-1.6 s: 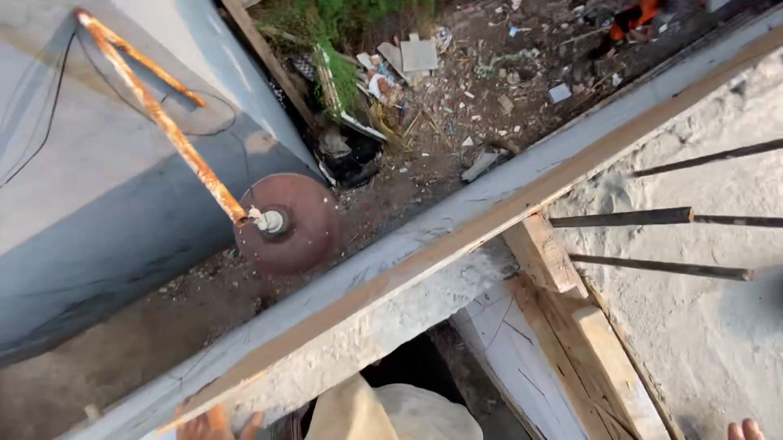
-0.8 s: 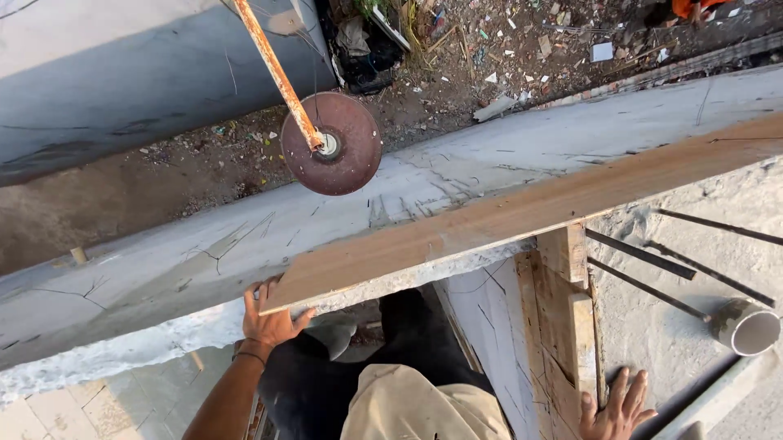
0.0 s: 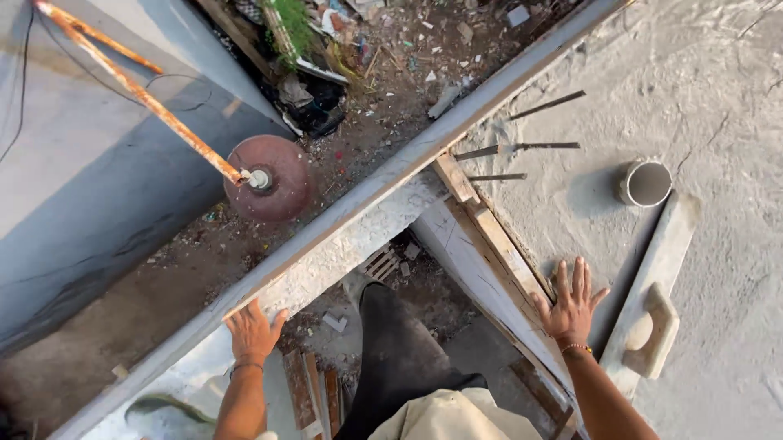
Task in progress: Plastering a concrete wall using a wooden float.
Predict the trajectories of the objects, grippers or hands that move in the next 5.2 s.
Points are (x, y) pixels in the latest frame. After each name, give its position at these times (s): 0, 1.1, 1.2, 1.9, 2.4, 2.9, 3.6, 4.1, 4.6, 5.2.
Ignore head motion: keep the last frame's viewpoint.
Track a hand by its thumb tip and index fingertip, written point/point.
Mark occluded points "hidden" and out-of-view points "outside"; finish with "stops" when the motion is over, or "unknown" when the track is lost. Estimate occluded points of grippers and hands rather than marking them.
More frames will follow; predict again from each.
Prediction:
long wooden plastering float: (650, 299) (650, 299) (650, 299) (650, 299) (650, 299) (716, 313) (730, 273) outside (674, 264) (779, 275)
left hand: (284, 314)/(252, 295) (463, 196)/(454, 189) (464, 193)/(456, 187) (462, 198)/(452, 192) (471, 207)/(455, 207) (467, 210)/(453, 210) (472, 210)/(456, 212) (432, 198)/(423, 189) (419, 218)/(410, 221) (454, 212)/(443, 216)
right hand: (529, 288)/(558, 255) (540, 299)/(558, 268) (537, 302)/(555, 272) (545, 298)/(567, 269) (655, 330)/(698, 351) (701, 362)/(710, 383) (718, 291)/(743, 297) outside (687, 308)/(704, 301) outside

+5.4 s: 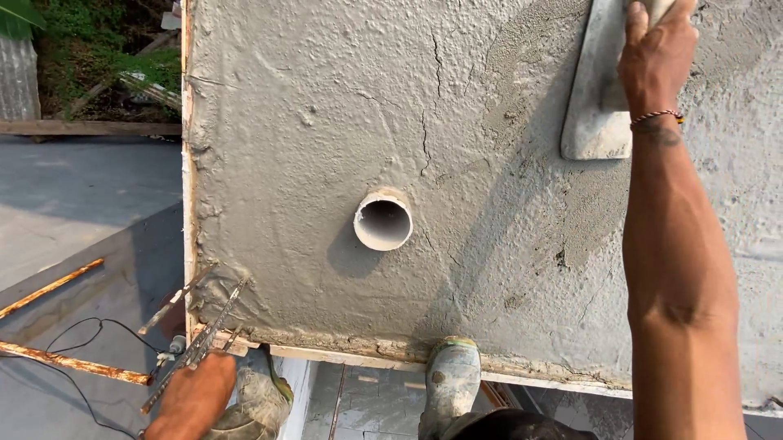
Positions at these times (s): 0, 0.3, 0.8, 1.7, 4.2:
long wooden plastering float: (612, 43) (401, 78) (635, 91) (512, 28) (628, 96)
left hand: (219, 377)/(220, 381) (224, 372)/(224, 376) (233, 385)/(237, 345) (232, 332)/(220, 303) unknown
right hand: (638, 16)/(672, 9) (435, 123)/(461, 104) (653, 84)/(665, 78) outside (635, 152)/(666, 154)

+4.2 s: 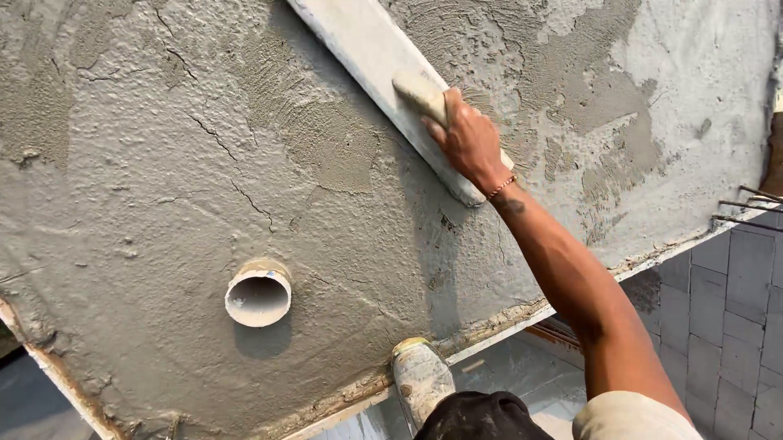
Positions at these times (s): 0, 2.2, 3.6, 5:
long wooden plastering float: (394, 79) hidden (373, 82) (204, 148)

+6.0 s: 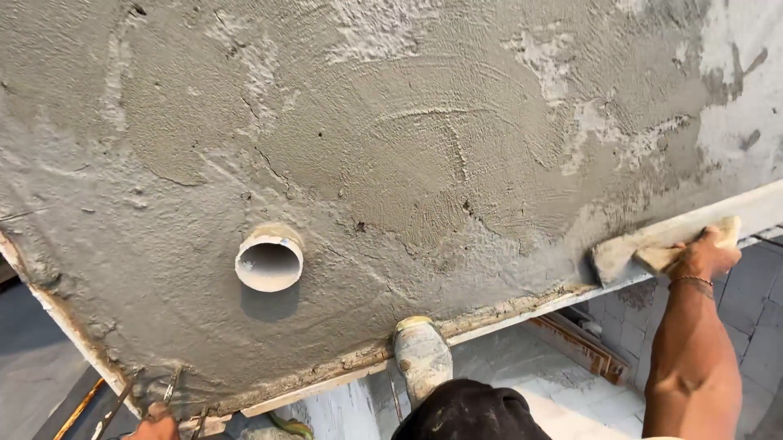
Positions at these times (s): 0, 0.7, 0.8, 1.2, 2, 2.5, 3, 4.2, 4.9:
long wooden plastering float: (697, 227) (620, 111) (541, 89) (230, 161) (317, 169) (464, 128) (552, 160) outside (167, 150)
left hand: (170, 413)/(162, 396) (159, 412)/(152, 399) (168, 421)/(162, 406) (175, 419)/(172, 417) (183, 420)/(171, 397) (174, 417)/(161, 400) (181, 409)/(170, 391) (196, 227)/(121, 188) (281, 223)/(247, 209)
right hand: (705, 210)/(708, 205) (631, 124)/(642, 132) (547, 100)/(568, 106) (276, 177)/(297, 147) (328, 222)/(327, 176) (478, 184)/(484, 140) (556, 179)/(560, 160) outside (214, 155)/(212, 121)

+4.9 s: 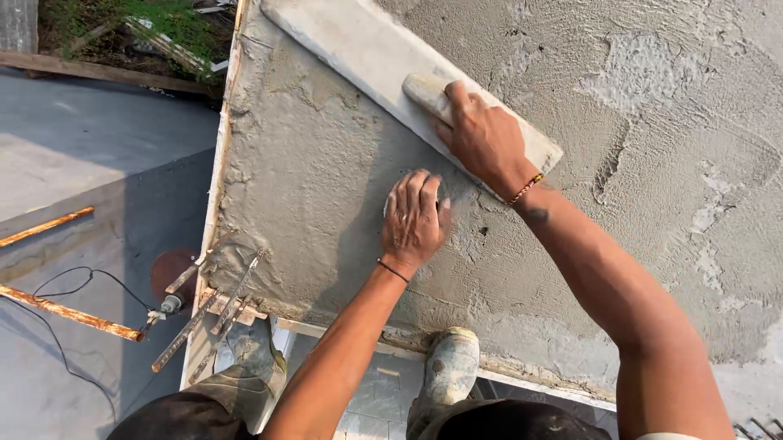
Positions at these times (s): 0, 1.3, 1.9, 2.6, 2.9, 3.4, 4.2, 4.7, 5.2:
long wooden plastering float: (410, 92) outside outside (491, 27) (509, 58) (768, 263) (545, 131) (639, 121) (722, 157)
left hand: (446, 202)/(435, 174) (453, 194)/(446, 160) (451, 196)/(445, 166) (446, 196)/(441, 170) (444, 194)/(440, 170) (443, 197)/(440, 169) (443, 194)/(441, 169) (439, 194)/(438, 169) (441, 199)/(442, 174)
right hand: (439, 118)/(461, 95) outside outside (502, 71)/(530, 1) (506, 87)/(532, 34) outside (570, 176)/(590, 145) (665, 107)/(678, 102) (762, 150)/(771, 145)

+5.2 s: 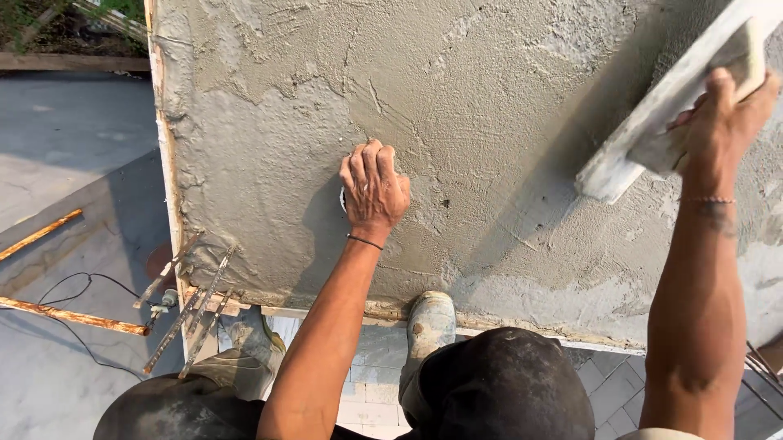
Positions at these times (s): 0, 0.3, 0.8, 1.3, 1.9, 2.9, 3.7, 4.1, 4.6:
long wooden plastering float: (679, 92) (561, 78) (536, 47) (507, 10) (360, 80) (350, 55) outside (383, 90) (530, 15)
left hand: (394, 170)/(389, 146) (394, 171)/(387, 145) (398, 171)/(389, 143) (406, 167)/(396, 150) (426, 177)/(405, 159) (419, 171)/(409, 159) (416, 163)/(404, 150) (426, 181)/(404, 161) (422, 170)/(402, 152)
right hand: (717, 81)/(728, 74) (565, 100)/(599, 72) unknown

